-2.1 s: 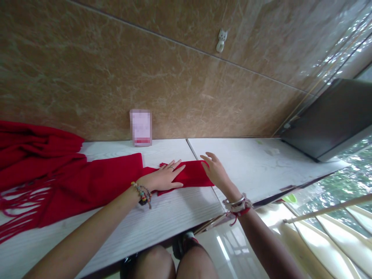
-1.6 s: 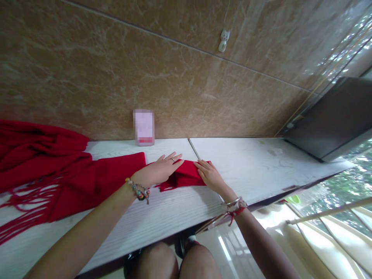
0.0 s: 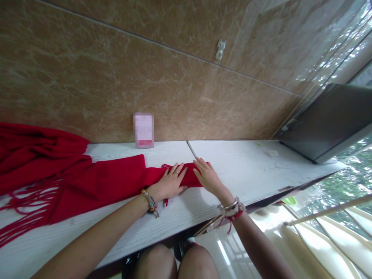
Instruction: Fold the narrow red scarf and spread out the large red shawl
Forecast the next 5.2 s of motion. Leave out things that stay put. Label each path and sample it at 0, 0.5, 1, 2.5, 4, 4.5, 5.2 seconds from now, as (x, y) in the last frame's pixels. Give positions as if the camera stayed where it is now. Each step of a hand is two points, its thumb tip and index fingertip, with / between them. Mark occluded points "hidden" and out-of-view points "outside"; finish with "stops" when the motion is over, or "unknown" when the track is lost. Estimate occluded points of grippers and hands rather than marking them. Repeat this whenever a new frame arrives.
narrow red fringed scarf: (141, 175) (145, 177) (146, 174) (148, 173) (146, 174) (148, 173) (169, 166)
left hand: (185, 187)/(186, 169) (187, 183)/(189, 168) (184, 177)/(183, 163) (183, 177)/(182, 164) (183, 177)/(182, 163) (184, 176)/(184, 165) (119, 168)/(124, 160)
right hand: (196, 170)/(193, 162) (200, 168)/(196, 161) (195, 157)/(191, 154) (203, 154)/(199, 148) (208, 155)/(207, 152) (191, 162)/(188, 156) (184, 165)/(180, 159)

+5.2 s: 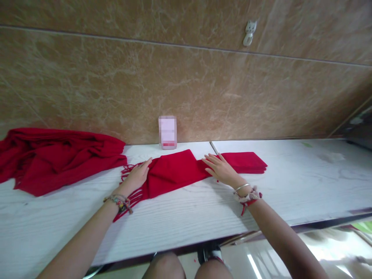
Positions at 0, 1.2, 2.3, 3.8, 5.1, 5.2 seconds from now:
narrow red fringed scarf: (192, 168) (182, 177) (180, 181) (175, 182) (171, 185) (171, 186)
left hand: (147, 168)/(151, 160) (106, 192)/(108, 177) (108, 190)/(113, 176) (76, 200)/(88, 190) (62, 218)/(86, 203) (62, 219)/(90, 201)
right hand: (207, 168)/(203, 161) (221, 165)/(217, 158) (211, 172)/(206, 165) (218, 177)/(201, 172) (193, 183)/(182, 182) (194, 181)/(183, 180)

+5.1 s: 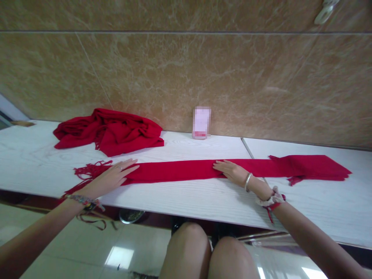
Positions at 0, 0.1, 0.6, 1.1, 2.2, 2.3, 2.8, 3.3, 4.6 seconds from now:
narrow red fringed scarf: (201, 170) (201, 170) (200, 171) (200, 171) (223, 170) stops
left hand: (123, 174)/(136, 168) (124, 174)/(139, 167) (126, 181)/(139, 174) (169, 173)/(175, 165) (217, 179)/(223, 172) (217, 180)/(224, 175) (215, 181)/(224, 179) (213, 182)/(223, 180) (211, 183)/(219, 182)
right hand: (221, 172)/(210, 169) (222, 170)/(211, 167) (223, 175)/(212, 173) (222, 177)/(212, 175) (234, 175)/(230, 162) (233, 174)/(230, 161) (233, 176)/(229, 159) (247, 172)/(241, 164) (272, 169)/(266, 161)

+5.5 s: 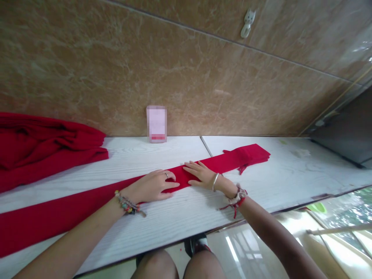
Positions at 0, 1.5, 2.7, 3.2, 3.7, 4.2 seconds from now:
narrow red fringed scarf: (181, 176) (184, 176) (162, 182) (173, 180) (169, 179) (168, 181)
left hand: (172, 193)/(179, 187) (175, 200)/(184, 189) (101, 217)/(118, 199) outside/(20, 218) outside outside
right hand: (188, 184)/(182, 169) (192, 178)/(187, 167) (193, 177)/(187, 167) (135, 203)/(128, 187) (96, 220)/(90, 202) (71, 226)/(72, 226)

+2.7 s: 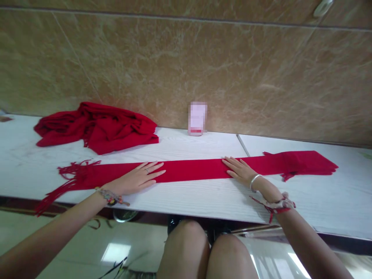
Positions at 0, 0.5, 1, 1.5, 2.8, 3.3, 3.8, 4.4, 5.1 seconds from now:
narrow red fringed scarf: (198, 169) (208, 169) stops
left hand: (155, 181)/(165, 172) (104, 180)/(115, 169) (98, 177)/(105, 166) (82, 185)/(90, 181) (68, 181)/(81, 181) (60, 188)/(78, 187) (59, 191)/(74, 189) (95, 184)/(102, 174) (92, 181)/(84, 178)
right hand: (225, 171)/(220, 161) (177, 178)/(172, 166) (152, 182)/(148, 170) (140, 181)/(139, 182) (129, 178)/(129, 180) (129, 182)/(125, 183) (129, 185)/(123, 184) (126, 191)/(120, 186) (128, 188)/(126, 177)

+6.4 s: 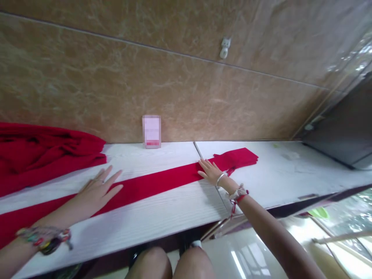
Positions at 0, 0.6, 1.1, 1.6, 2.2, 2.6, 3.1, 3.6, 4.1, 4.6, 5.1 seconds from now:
narrow red fringed scarf: (171, 177) (188, 174) (180, 181) (177, 179) (177, 178) (193, 165) (205, 173) (202, 173) (202, 174) (200, 173) (185, 168)
left hand: (128, 183)/(129, 170) (182, 175)/(185, 167) (166, 184)/(171, 175) (176, 179)/(177, 176) (185, 171)/(184, 168) (203, 154)/(201, 151) (235, 180)/(234, 159) (239, 175)/(236, 159) (236, 170)/(238, 156) (231, 175)/(236, 166) (205, 175)/(214, 167)
right hand: (198, 173)/(198, 162) (232, 158)/(232, 151) (225, 169)/(224, 161) (180, 188)/(180, 189) (188, 184)/(184, 182) (209, 168)/(200, 167) (260, 157)/(254, 157) (259, 159)/(258, 155) (265, 149)/(266, 144) (261, 167)/(259, 162) (233, 163)/(231, 155)

